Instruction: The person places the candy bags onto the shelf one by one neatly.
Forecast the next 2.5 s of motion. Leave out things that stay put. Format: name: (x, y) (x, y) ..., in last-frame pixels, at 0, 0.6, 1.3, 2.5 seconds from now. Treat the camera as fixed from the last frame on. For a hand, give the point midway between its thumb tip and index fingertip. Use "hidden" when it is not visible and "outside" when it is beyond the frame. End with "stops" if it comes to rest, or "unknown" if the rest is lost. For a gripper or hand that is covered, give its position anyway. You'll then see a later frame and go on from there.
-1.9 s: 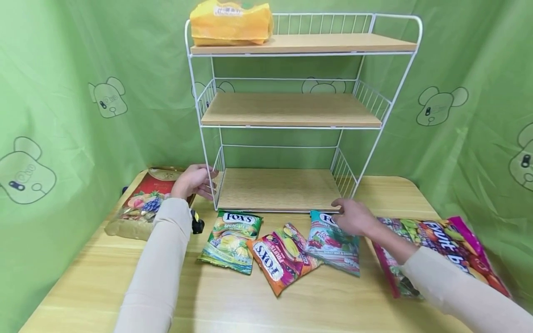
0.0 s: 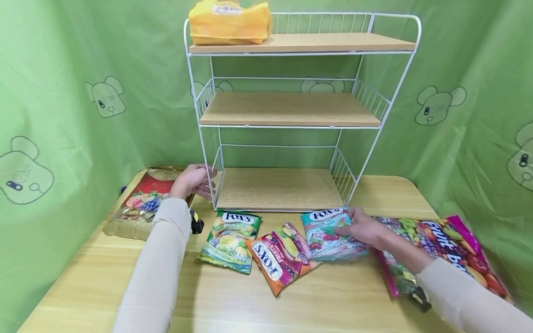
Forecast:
teal Fox's candy bag: (332, 235) (331, 228) (330, 216) hidden
right hand: (353, 223) (351, 212) (347, 202) unknown

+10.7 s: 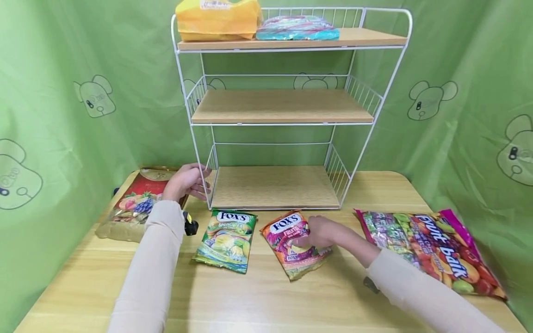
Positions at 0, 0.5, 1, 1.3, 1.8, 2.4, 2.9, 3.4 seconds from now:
pink and orange Fox's candy bag: (296, 244) (295, 243) (296, 242) (296, 241) (296, 240) (296, 234) (303, 209) hidden
right hand: (315, 234) (315, 224) (309, 226) (311, 221) (310, 221) (310, 214) (320, 187) unknown

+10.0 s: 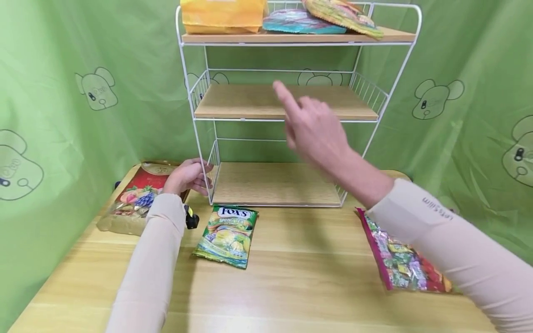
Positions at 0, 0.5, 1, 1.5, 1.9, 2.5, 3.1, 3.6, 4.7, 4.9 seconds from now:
green Fox's candy bag: (227, 236) (227, 236) (227, 236) (227, 236) (234, 235) (270, 234) (289, 234) stops
right hand: (298, 102) (274, 189) (244, 218) (238, 229) (246, 230) (279, 231) (298, 232) (309, 217) (314, 231) (314, 228)

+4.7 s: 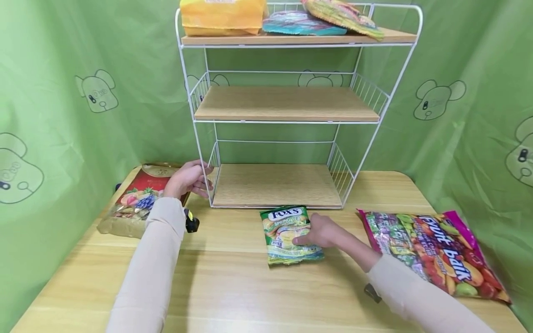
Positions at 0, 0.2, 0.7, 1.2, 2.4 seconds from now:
green Fox's candy bag: (291, 236) (291, 236) (290, 233) (290, 230) (310, 185)
right hand: (316, 233) (315, 230) (315, 222) (315, 220) (338, 171)

